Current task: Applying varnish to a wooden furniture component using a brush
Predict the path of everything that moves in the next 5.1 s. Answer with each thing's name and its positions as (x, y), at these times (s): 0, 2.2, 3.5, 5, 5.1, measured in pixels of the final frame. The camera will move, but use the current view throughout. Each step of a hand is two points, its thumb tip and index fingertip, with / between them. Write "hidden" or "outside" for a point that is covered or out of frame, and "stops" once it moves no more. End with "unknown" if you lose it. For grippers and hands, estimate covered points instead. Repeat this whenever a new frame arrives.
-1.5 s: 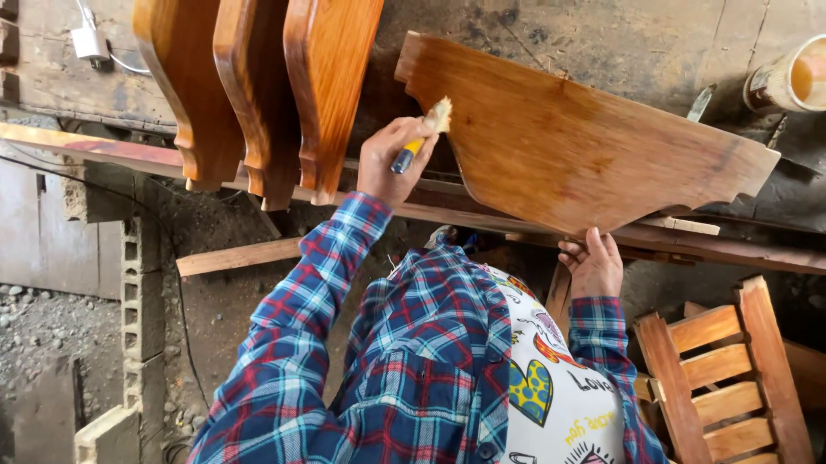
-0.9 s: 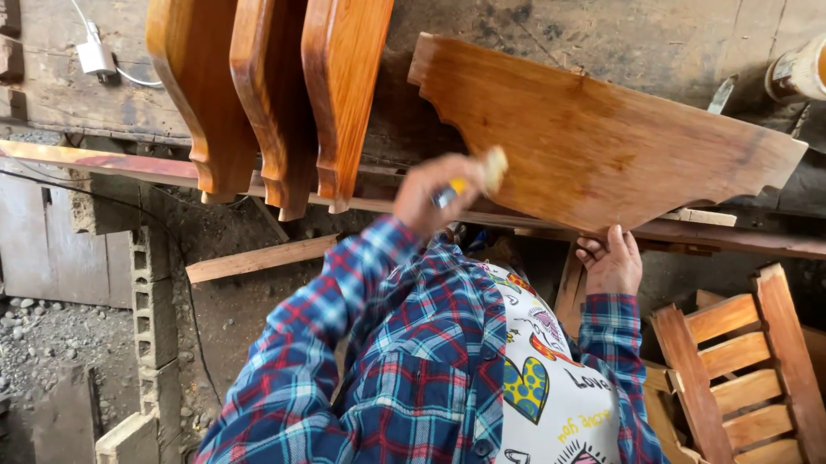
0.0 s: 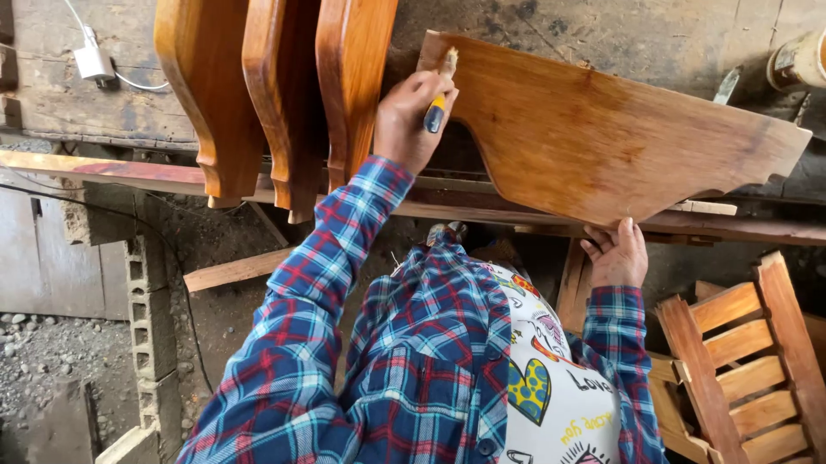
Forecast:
paintbrush with yellow and blue handle: (441, 93) (527, 130) (623, 207) (455, 160) (477, 185)
left hand: (455, 99)/(454, 104) (529, 119)/(525, 130) (627, 193)/(622, 197) (471, 158)/(467, 151) (492, 185)/(491, 179)
right hand: (628, 219)/(616, 227) (651, 210)/(620, 213) (653, 206)/(622, 200) (676, 183)/(671, 185) (676, 182)/(671, 186)

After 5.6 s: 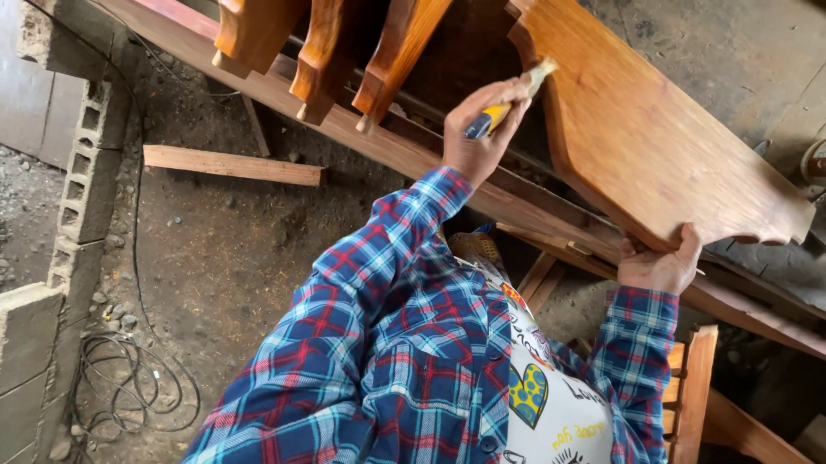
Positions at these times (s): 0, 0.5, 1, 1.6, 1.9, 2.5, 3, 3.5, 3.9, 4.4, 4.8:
paintbrush with yellow and blue handle: (508, 103) (501, 84) (466, 69) (495, 109) (509, 141) (535, 212) (587, 274) (517, 225) (603, 274) (611, 288) (541, 202)
left hand: (523, 105)/(521, 92) (515, 91)/(517, 76) (484, 72)/(484, 60) (513, 115)/(515, 103) (523, 153)/(529, 144) (548, 219)/(552, 214) (602, 284)/(609, 280) (548, 238)/(544, 228) (604, 277)/(613, 269) (617, 291)/(621, 268) (556, 202)/(560, 199)
right hand: (687, 223)/(676, 228) (681, 222)/(674, 227) (678, 226)/(670, 221) (679, 224)/(667, 219) (678, 222)/(666, 219) (677, 223)/(662, 228) (685, 220)/(656, 218) (684, 221)/(657, 221) (698, 226)/(663, 222) (694, 225)/(658, 220) (674, 226)/(642, 222)

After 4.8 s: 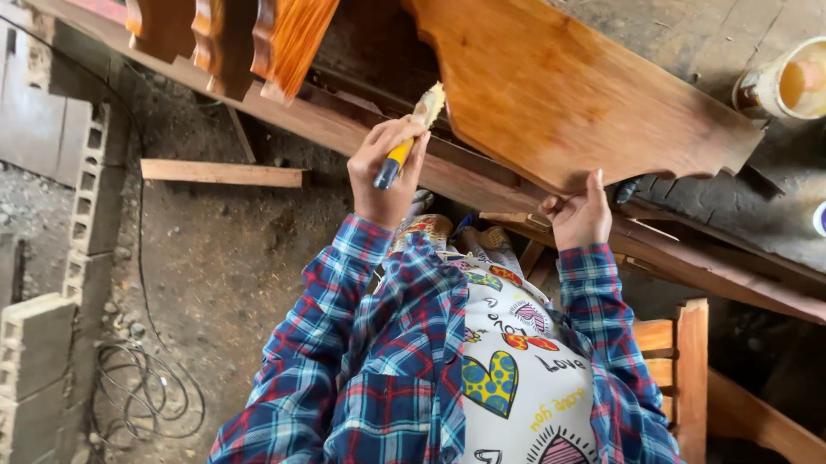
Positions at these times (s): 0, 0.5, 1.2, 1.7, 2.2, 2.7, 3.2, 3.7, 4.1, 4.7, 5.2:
paintbrush with yellow and blue handle: (410, 137) (547, 131) (493, 58) outside (581, 142) outside (673, 123) outside (738, 93) (614, 13) (632, 83)
left hand: (428, 137)/(426, 131) (565, 127)/(561, 119) (498, 55)/(476, 56) outside (577, 143)/(587, 136) outside (691, 130)/(675, 130) outside (756, 102)/(754, 98) (620, 13)/(605, 31) (648, 79)/(647, 74)
right hand: (600, 174)/(572, 175) (586, 177)/(552, 175) (597, 189)/(580, 190) (596, 204)/(577, 202) (566, 244)/(555, 236) (571, 243)/(565, 239) (609, 270)/(604, 269) (632, 263)/(622, 262) (632, 268)/(622, 267) (632, 264)/(623, 264) (628, 274)/(620, 274)

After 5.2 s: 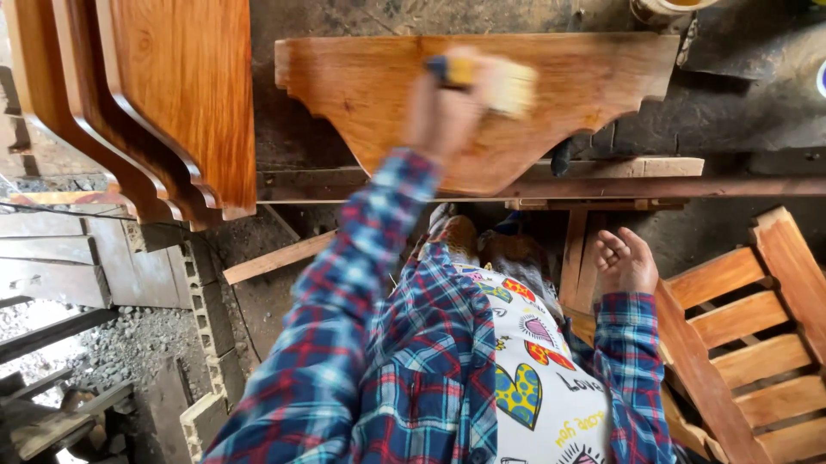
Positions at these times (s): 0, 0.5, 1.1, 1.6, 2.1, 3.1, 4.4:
paintbrush with yellow and blue handle: (478, 77) (509, 96) (332, 62) (576, 33) (360, 101) (386, 161) (444, 196)
left hand: (488, 67)/(487, 62) (514, 88)/(516, 97) (347, 52)/(344, 57) (598, 29)/(591, 47) (378, 83)/(375, 99) (388, 143)/(376, 142) (444, 205)/(461, 200)
right hand: (626, 230)/(621, 232) (622, 224)/(617, 227) (622, 224)/(619, 227) (626, 230)/(622, 232) (626, 224)/(623, 226) (626, 236)/(621, 234) (569, 273)/(564, 268)

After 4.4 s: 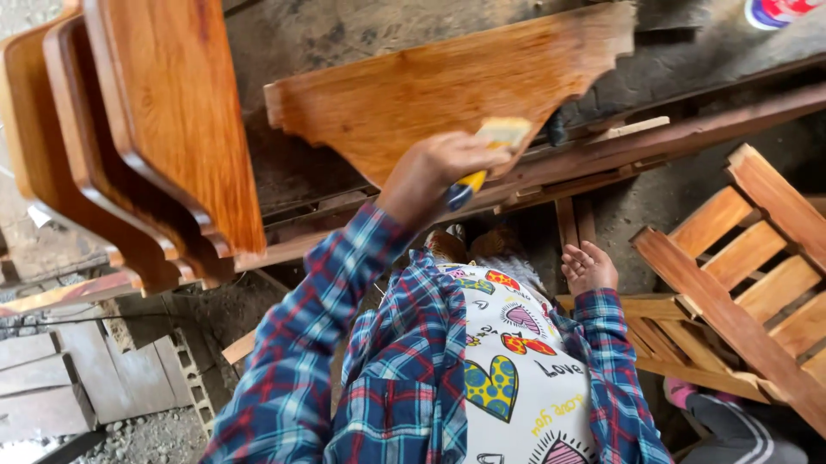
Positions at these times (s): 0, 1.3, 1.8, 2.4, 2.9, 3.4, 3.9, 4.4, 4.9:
paintbrush with yellow and blue handle: (484, 162) (454, 175) (501, 168) (487, 155) (414, 169) (468, 180) (508, 134) (427, 140) (539, 110)
left hand: (485, 171)/(501, 162) (453, 184)/(465, 188) (506, 187)/(515, 188) (491, 169)/(500, 170) (414, 177)/(424, 182) (463, 198)/(460, 199) (507, 145)/(502, 150) (425, 144)/(446, 154) (541, 116)/(538, 130)
right hand: (589, 245)/(582, 243) (526, 205)/(519, 196) (531, 186)/(490, 170) (534, 189)/(490, 169) (538, 187)/(491, 170) stops

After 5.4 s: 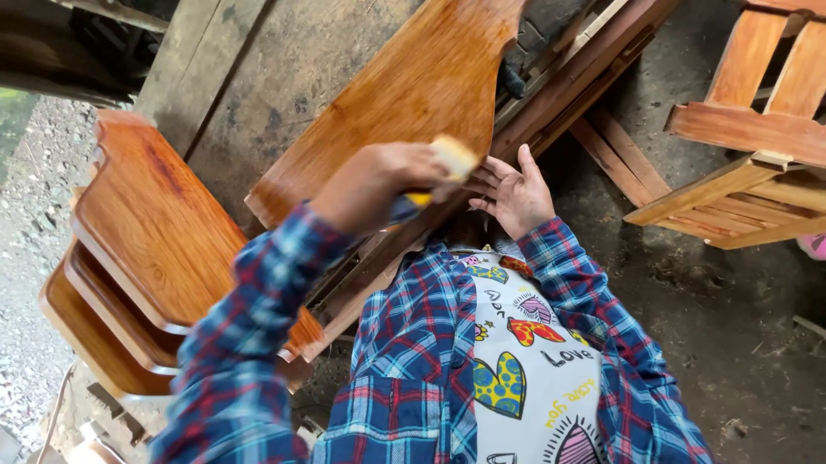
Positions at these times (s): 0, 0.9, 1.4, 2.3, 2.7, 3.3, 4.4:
paintbrush with yellow and blue handle: (430, 183) (488, 163) (435, 141) (446, 67) (473, 50) (405, 170) (380, 223)
left hand: (432, 193)/(436, 200) (485, 186)/(496, 183) (443, 152)/(453, 151) (472, 77)/(474, 64) (497, 29)/(476, 35) (410, 153)/(402, 163) (389, 207)/(382, 207)
right hand: (526, 145)/(471, 158) (528, 148)/(473, 161) (533, 131)/(476, 145) (531, 105)/(487, 127) (532, 113)/(490, 132) (524, 133)/(482, 143) (528, 118)/(494, 133)

